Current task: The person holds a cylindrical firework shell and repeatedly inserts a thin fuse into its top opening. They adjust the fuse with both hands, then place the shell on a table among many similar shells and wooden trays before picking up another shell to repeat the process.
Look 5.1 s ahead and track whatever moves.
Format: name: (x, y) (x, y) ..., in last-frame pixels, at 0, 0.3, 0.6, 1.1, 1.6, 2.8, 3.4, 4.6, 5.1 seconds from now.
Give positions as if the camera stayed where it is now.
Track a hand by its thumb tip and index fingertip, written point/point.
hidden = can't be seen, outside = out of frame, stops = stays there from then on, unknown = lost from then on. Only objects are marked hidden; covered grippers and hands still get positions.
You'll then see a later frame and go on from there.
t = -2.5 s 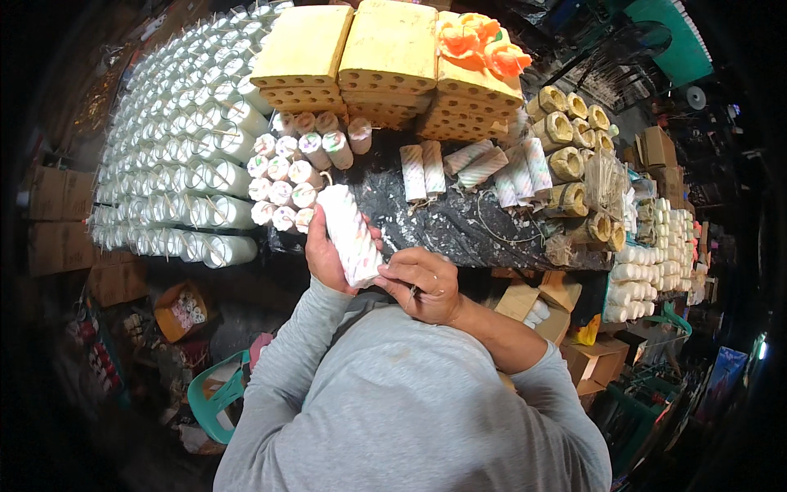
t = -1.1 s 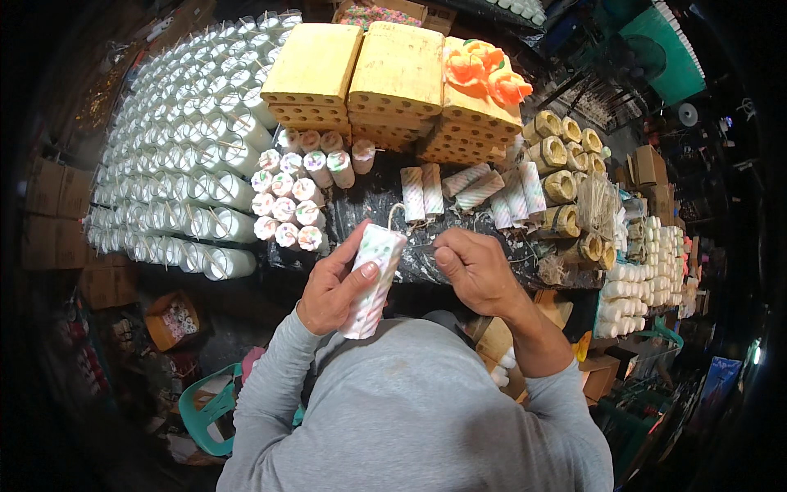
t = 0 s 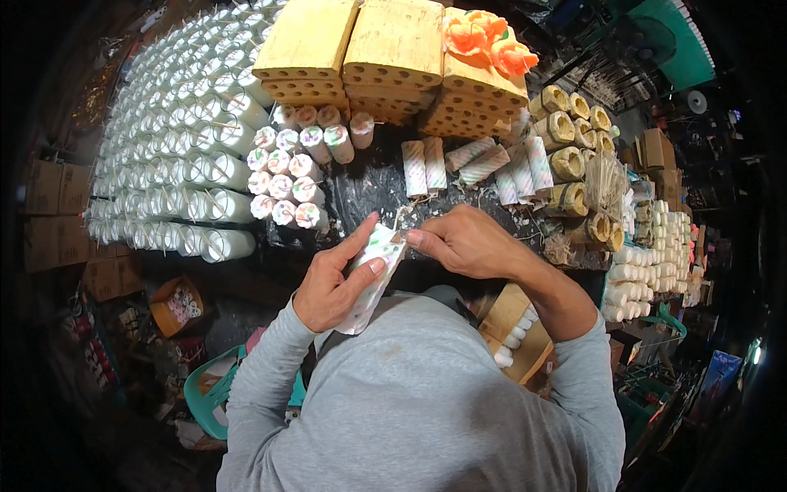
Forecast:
small metal knife: (403, 236) (393, 227) (392, 229) (397, 243) (386, 245) (385, 256) (390, 258) (375, 282) (386, 275)
left hand: (378, 263)/(374, 216) (371, 252)/(366, 210) (369, 250)/(368, 212) (370, 250)/(375, 217) (364, 250)/(371, 218) (362, 250)/(369, 225) (361, 252)/(370, 225) (364, 258)/(374, 231) (364, 258)/(373, 232)
right hand: (408, 237)/(432, 249) (397, 231)/(416, 245) (396, 234)/(416, 240) (397, 247)/(425, 247) (388, 251)/(409, 255) (384, 260)/(413, 275) (383, 270)/(412, 268) (379, 289)/(410, 290) (379, 288)/(410, 283)

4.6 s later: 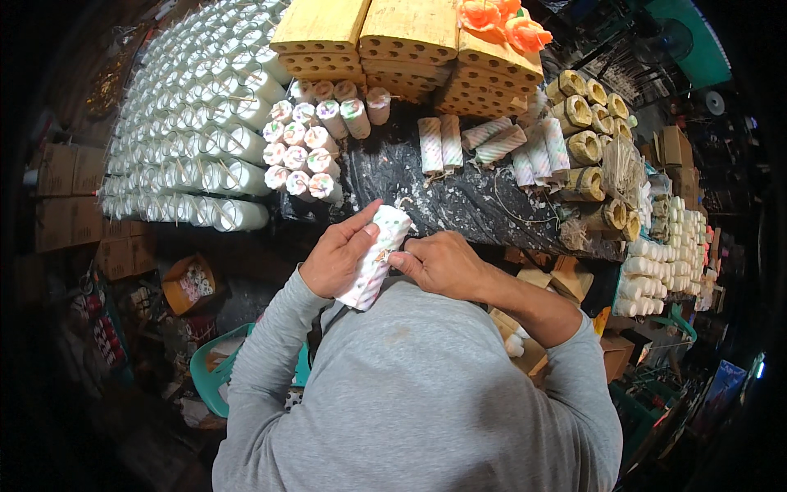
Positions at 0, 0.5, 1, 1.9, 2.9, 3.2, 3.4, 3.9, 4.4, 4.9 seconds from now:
small metal knife: (386, 256) (397, 248) (384, 260) (381, 269) (375, 275) (378, 280) (375, 282) (374, 282) (379, 290) (376, 284)
right hand: (389, 261)/(422, 267) (389, 260)/(422, 259) (386, 264)/(416, 271) (381, 274)/(414, 281) (378, 281)/(413, 277) (377, 291)/(413, 285) (375, 290)/(414, 288) (378, 291)/(407, 283) (394, 295)/(398, 274) (398, 280)/(402, 269)

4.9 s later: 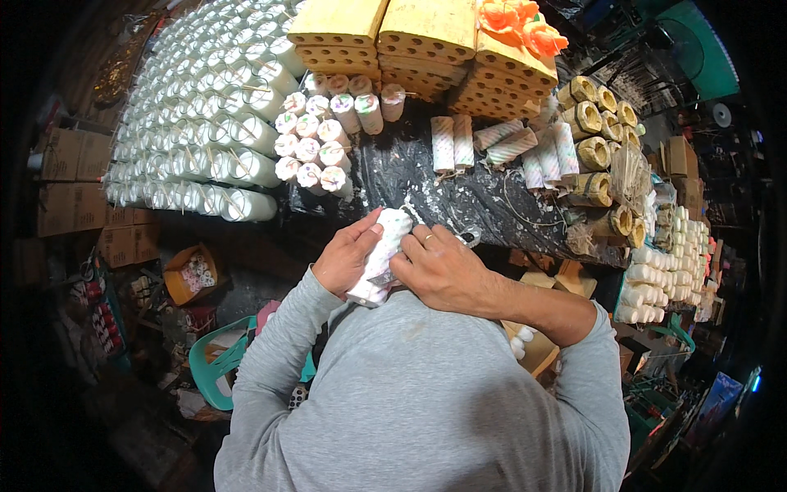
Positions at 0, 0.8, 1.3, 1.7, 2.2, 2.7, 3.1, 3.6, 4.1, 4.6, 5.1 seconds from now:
white spiral candle with colored flecks: (380, 256) (382, 250) (382, 250) (382, 251) (376, 246) (374, 223) (356, 184) (363, 180) (357, 178) (361, 178) (353, 173)
small metal knife: (386, 279) (386, 273) (382, 276) (381, 278) (382, 277) (384, 268) (398, 224) (407, 220) (408, 221) (411, 222) (405, 234)
left hand: (378, 226)/(389, 212) (379, 219)/(385, 201) (378, 219)/(385, 202) (379, 223)/(385, 205) (371, 217)/(376, 202) (366, 193)/(364, 175) (359, 158)/(351, 145) (376, 157)/(351, 140) (369, 155)/(342, 137) (373, 157)/(345, 136) (358, 149)/(335, 129)
right hand: (408, 276)/(414, 265) (390, 279)/(412, 277) (388, 280)/(411, 281) (383, 284)/(411, 278) (378, 288)/(414, 281) (376, 282)/(416, 266) (403, 222)/(408, 233) (408, 224)/(409, 228) (409, 224)/(411, 229) (413, 226)/(418, 230) (405, 237)/(421, 243)

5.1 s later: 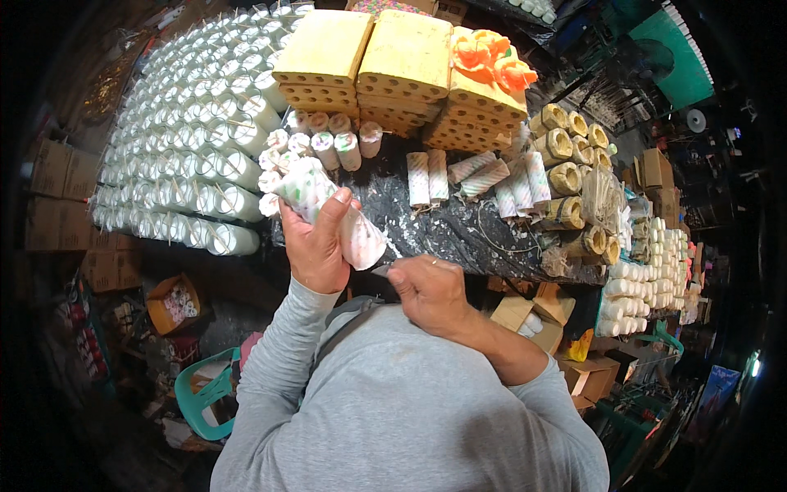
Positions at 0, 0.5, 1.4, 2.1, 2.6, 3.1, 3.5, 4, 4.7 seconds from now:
white spiral candle with colored flecks: (334, 214) (332, 211) (328, 217) (324, 198) (346, 211) (363, 229) (371, 260) (363, 292) (367, 252)
small metal knife: (384, 269) (387, 263) (392, 247) (392, 257) (438, 270) (442, 257) (430, 255) (405, 252) (426, 230)
left hand: (339, 192)/(317, 172) (337, 189)/(315, 167) (329, 200)/(318, 178) (329, 187)/(317, 168) (301, 184)/(351, 162) (380, 237)/(360, 190) (383, 260)/(388, 216) (379, 291)/(394, 246) (378, 272)/(373, 225)
right hand: (383, 272)/(399, 278) (385, 265)/(407, 275) (392, 247)/(402, 252) (386, 224)/(378, 247) (411, 230)/(418, 239) (421, 242)/(425, 245) (399, 234)/(413, 228) (417, 254)/(424, 244) (430, 233)/(431, 236)

